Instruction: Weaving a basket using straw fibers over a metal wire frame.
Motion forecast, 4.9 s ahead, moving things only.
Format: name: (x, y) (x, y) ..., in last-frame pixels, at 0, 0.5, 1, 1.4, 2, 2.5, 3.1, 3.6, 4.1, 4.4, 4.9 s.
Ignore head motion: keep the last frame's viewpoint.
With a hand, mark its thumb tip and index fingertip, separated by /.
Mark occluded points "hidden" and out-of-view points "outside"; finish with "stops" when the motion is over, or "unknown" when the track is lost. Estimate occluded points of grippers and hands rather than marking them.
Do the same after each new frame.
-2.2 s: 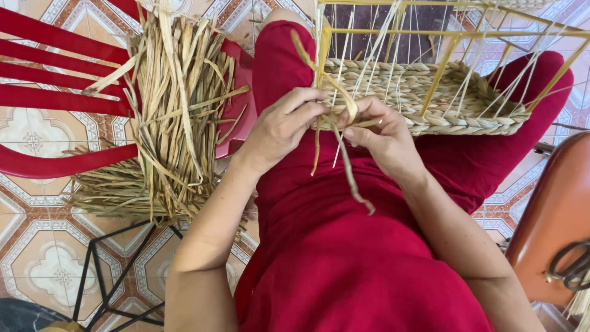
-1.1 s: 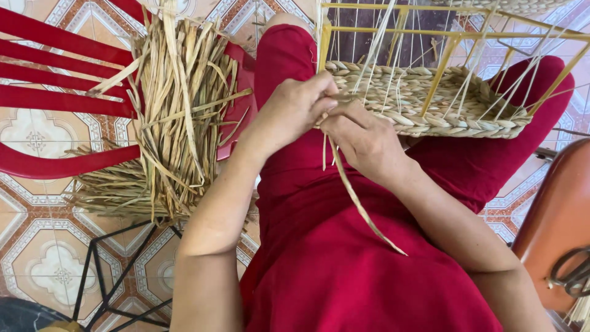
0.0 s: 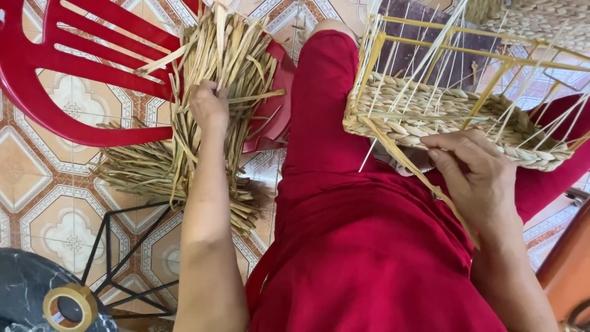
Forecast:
woven straw basket with yellow wire frame: (456, 94) (466, 94) (466, 94) (466, 94) (466, 94) (466, 94) (480, 94) (479, 91) (475, 92) (472, 93) (479, 93)
dried straw strand: (419, 175) (419, 175) (419, 175) (419, 175) (419, 175) (419, 175) (444, 171) (412, 182) (402, 187) (447, 111) (402, 59)
thin dried straw strand: (242, 100) (274, 71) (347, 176) (352, 170) (347, 122) (441, 116) (455, 98) (506, 153) (486, 148) hidden hidden
long pale straw strand: hidden hidden hidden (257, 15) (367, 60) (535, 129) (487, 131) (493, 149) (488, 169) (512, 171) (494, 195)
left hand: (225, 91)/(214, 90) (273, 89)/(282, 91) (247, 56)/(236, 48) (253, 32)/(252, 32) (352, 73)/(353, 65) (295, 84)/(299, 69) (377, 109)/(377, 100) (364, 123)/(363, 117) (371, 98)/(368, 88) (379, 119)/(385, 110) (375, 104)/(378, 103)
right hand: (436, 150)/(430, 138) (408, 136)/(409, 106) (445, 115)/(432, 109) (432, 112)/(433, 102) (404, 57)/(402, 30) outside/(588, 77) (457, 136)/(464, 126) (379, 114)/(384, 104) (385, 146)/(379, 128) (418, 121)/(413, 104) (396, 118)/(398, 112)

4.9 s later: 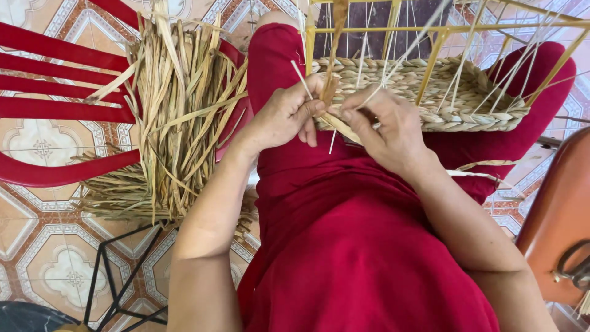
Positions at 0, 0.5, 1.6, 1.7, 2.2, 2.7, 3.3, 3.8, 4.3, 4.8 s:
dried straw strand: (334, 55) (383, 108) (376, 71) (342, 79) (417, 116) (358, 120) hidden hidden hidden hidden
long pale straw strand: (452, 172) (409, 169) (451, 182) (449, 181) (417, 176) (384, 162) (438, 158) (443, 117) (455, 97) (478, 110)
left hand: (325, 102)/(327, 100) (340, 111)/(345, 103) (337, 110)/(341, 99) (339, 110)/(344, 101) (342, 102)/(345, 107) (340, 100)/(343, 107) (343, 103)/(336, 80) (354, 120)/(348, 119) (341, 110)/(344, 97) (350, 113)/(354, 110)
right hand: (345, 113)/(345, 106) (383, 120)/(383, 93) (351, 117)/(351, 94) (351, 123)/(352, 104) (411, 113)/(422, 104) (365, 122)/(367, 115) (356, 133)/(365, 116) (385, 112)/(380, 105) (384, 95)/(378, 88) (381, 118)/(383, 99)

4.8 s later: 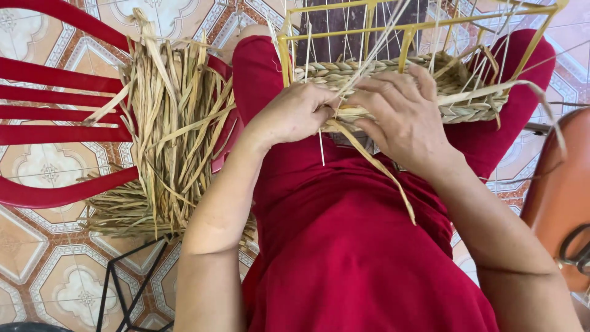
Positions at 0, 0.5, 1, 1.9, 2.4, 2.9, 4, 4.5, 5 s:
woven straw basket with yellow wire frame: (395, 70) (392, 66) (398, 70) (396, 65) (397, 70) (379, 66) (374, 74) (374, 74) (401, 68)
long pale straw strand: (452, 99) (459, 116) (452, 123) hidden hidden hidden hidden hidden hidden
long tan straw strand: hidden hidden hidden hidden hidden (202, 116) (185, 82) (409, 105) (437, 109)
left hand: (332, 112)/(336, 110) (315, 98)/(314, 84) (350, 113)/(349, 110) (352, 108)/(352, 112) (360, 100)/(363, 100) (192, 123)/(185, 110) (172, 99)/(171, 96) (284, 122)/(282, 102) (360, 112)/(359, 97)
right hand: (358, 114)/(358, 95) (370, 116)/(375, 112) (361, 112)/(364, 109) (370, 120)/(371, 111) (390, 117)/(409, 115) (457, 107)/(455, 99) (354, 123)/(350, 84) (553, 107)/(546, 104) (532, 142)/(533, 128)

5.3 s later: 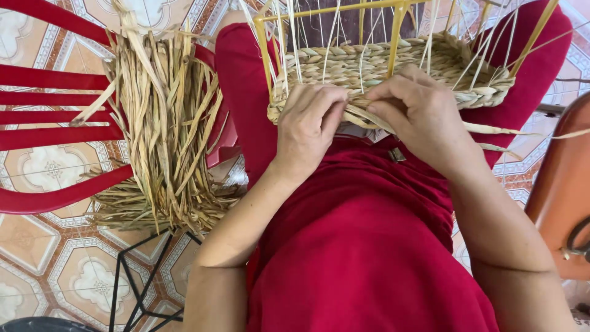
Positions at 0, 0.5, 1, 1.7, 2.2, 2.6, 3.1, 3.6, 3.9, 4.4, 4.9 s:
long tan straw strand: (470, 127) (459, 114) (460, 122) (457, 61) (457, 97) (429, 152) (449, 113) (420, 106) (453, 108) hidden hidden
left hand: (345, 103)/(342, 96) (342, 120)/(336, 116) (348, 93)/(346, 86) (353, 97)/(349, 87) (352, 98)/(354, 91) (345, 109)/(351, 109) (368, 101)/(366, 109) (340, 87)/(337, 70) (369, 95)/(363, 85) (380, 105)/(368, 101) (377, 89)/(375, 81)
right hand: (370, 107)/(372, 98) (352, 107)/(354, 95) (378, 138)/(392, 130) (362, 122)/(369, 113) (376, 98)/(375, 91) (371, 77)/(377, 82) (400, 105)/(417, 81) (419, 113)/(429, 102) (384, 145)/(395, 124) (420, 110)/(441, 105) (404, 90)/(402, 66)

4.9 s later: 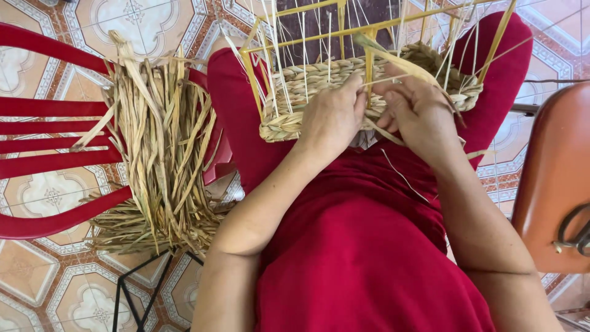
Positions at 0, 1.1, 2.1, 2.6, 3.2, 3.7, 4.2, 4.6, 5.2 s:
left hand: (363, 94)/(360, 87) (236, 82)/(240, 65) (374, 123)/(388, 110) (381, 102)/(378, 97) (385, 107)/(381, 100) (382, 110)/(381, 102) (385, 95)/(382, 93) (399, 98)/(401, 95) (380, 89)/(376, 81)
right hand: (388, 93)/(384, 70) (569, 93)/(574, 108) (409, 134)/(428, 113) (523, 140)/(521, 134) (515, 107)/(534, 79) (399, 101)/(394, 96) (442, 118)/(430, 122) (431, 106)/(444, 95) (407, 139)/(437, 114)

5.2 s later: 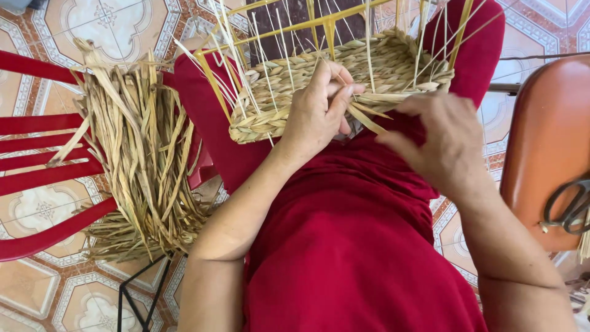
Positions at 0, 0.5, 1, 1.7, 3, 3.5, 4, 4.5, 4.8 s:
broad golden straw strand: hidden hidden hidden hidden (193, 108) (483, 122) (550, 154) (468, 118) (467, 116)
left hand: (351, 87)/(345, 79) (370, 93)/(362, 92) (369, 93)/(369, 92) (332, 103)/(334, 76) (172, 161)/(193, 164) (344, 151)/(347, 131) (374, 97)/(371, 81) (373, 107)/(370, 103) (371, 115)/(369, 109)
right hand: (380, 136)/(406, 110) (391, 117)/(388, 108) (429, 92)/(420, 90) (416, 97)/(412, 84) (364, 121)/(351, 92) (576, 107)/(554, 87) (523, 115)/(533, 89) (400, 92)/(404, 81) (389, 91)/(396, 85)

